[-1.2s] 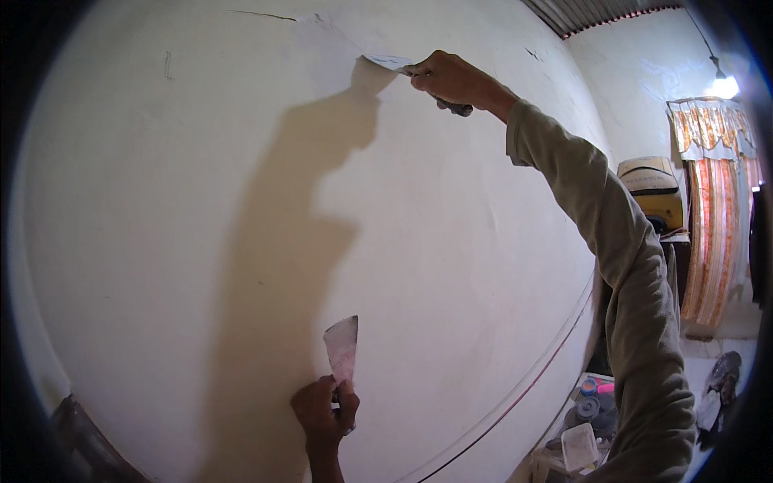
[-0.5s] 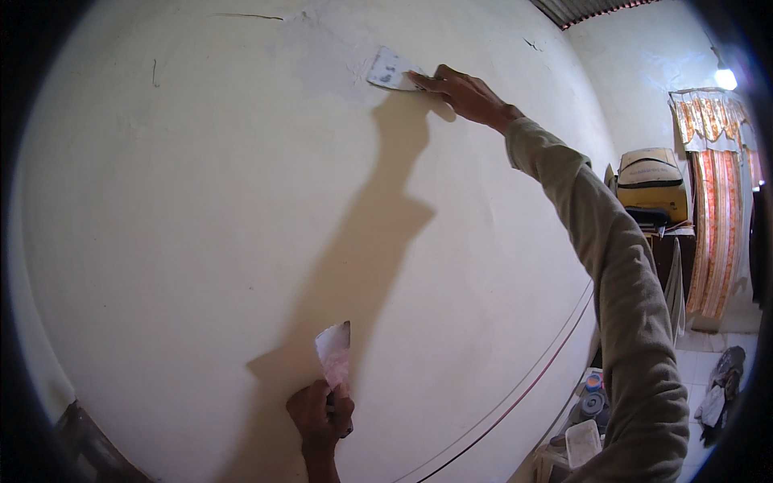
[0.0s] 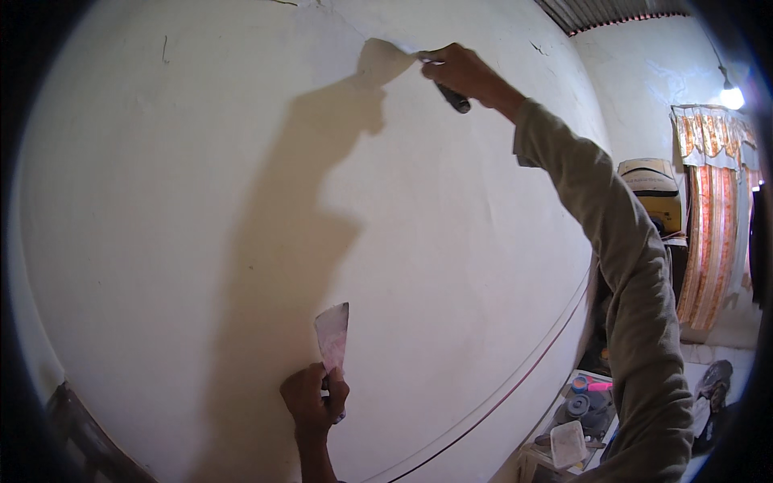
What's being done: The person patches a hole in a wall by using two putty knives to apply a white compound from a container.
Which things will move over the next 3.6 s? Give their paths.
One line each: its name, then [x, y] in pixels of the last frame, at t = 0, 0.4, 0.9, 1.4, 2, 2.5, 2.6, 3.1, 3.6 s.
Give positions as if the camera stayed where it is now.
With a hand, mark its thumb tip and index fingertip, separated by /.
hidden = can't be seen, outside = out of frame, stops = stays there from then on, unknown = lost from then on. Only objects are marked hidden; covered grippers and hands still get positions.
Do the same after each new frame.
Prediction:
wide putty knife with white-smeared blade and dark handle: [424, 59] [435, 115] [441, 86] [427, 75] [473, 135] [572, 419] [572, 442] hidden hidden
narrow putty knife with pinkish blade: [332, 351] [339, 344] [339, 348] [334, 335] [335, 344] [403, 416] [458, 452] hidden hidden
left hand: [335, 370]/[330, 376] [339, 369]/[333, 374] [340, 368]/[333, 375] [334, 358]/[328, 364] [340, 367]/[332, 368] [411, 433]/[416, 437] [458, 467]/[461, 470] [482, 480]/outside outside
right hand: [425, 72]/[429, 70] [458, 134]/[436, 113] [472, 99]/[442, 82] [459, 91]/[435, 73] [502, 145]/[482, 134] [567, 435]/[558, 440] [545, 456]/[540, 459] [536, 466]/[535, 468] [534, 472]/[534, 473]

